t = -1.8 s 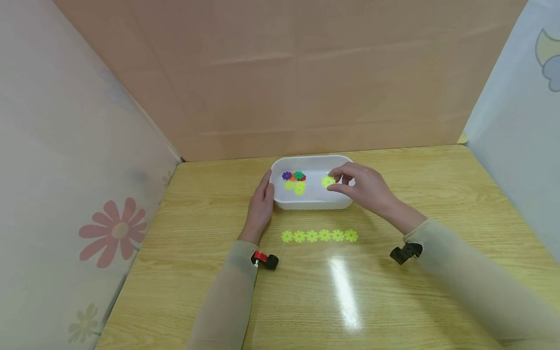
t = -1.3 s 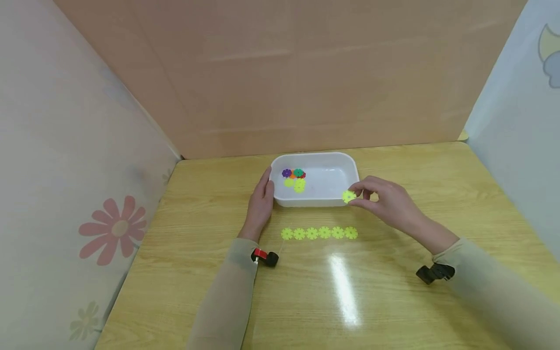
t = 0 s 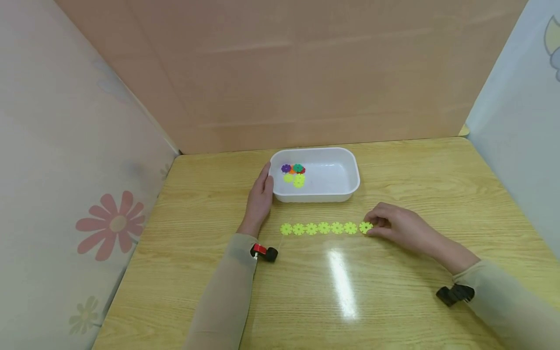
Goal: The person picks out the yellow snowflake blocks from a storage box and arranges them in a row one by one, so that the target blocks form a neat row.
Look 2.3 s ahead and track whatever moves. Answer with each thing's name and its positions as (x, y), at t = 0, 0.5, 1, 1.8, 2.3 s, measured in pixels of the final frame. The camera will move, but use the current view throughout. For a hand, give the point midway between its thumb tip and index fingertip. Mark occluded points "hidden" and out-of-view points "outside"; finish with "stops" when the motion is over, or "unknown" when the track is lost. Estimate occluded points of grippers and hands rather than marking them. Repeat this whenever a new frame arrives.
right hand: (372, 230) (370, 230) (365, 215) (332, 179) (314, 172)

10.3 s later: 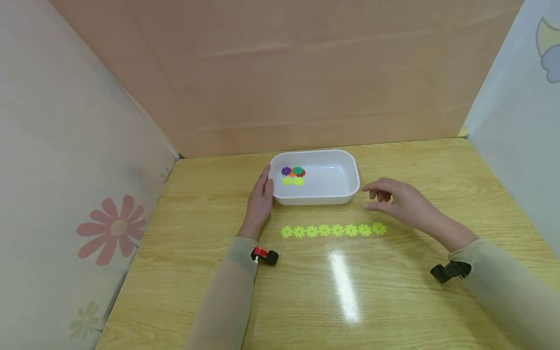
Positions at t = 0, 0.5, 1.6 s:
right hand: (370, 202) (336, 178) (302, 175)

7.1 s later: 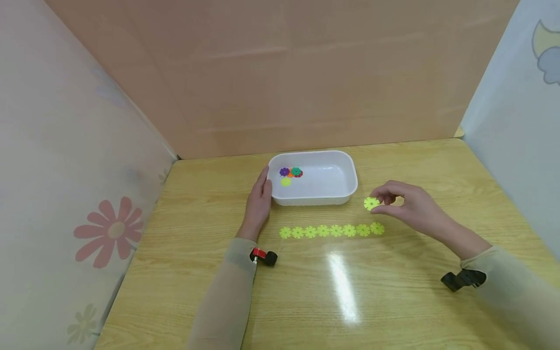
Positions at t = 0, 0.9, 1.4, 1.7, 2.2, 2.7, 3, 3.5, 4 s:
yellow snowflake block: (371, 203) (394, 221) (392, 224) (391, 225) (391, 226) (390, 226) (391, 227) (391, 227) hidden
right hand: (379, 208) (402, 224) (400, 227) (399, 228) (402, 228) (402, 225) (392, 206) (345, 185) (312, 176)

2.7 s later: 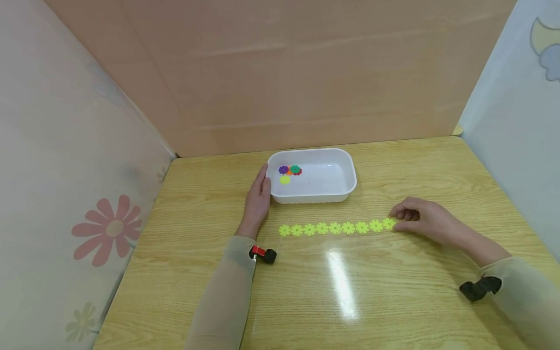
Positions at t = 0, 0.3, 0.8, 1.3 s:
right hand: (400, 223) (390, 204) (344, 183) (311, 174)

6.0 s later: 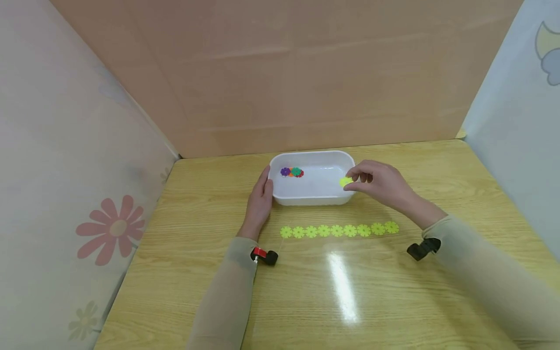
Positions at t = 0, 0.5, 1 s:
yellow snowflake block: (346, 182) (380, 198) (405, 214)
right hand: (353, 185) (388, 202) (416, 219)

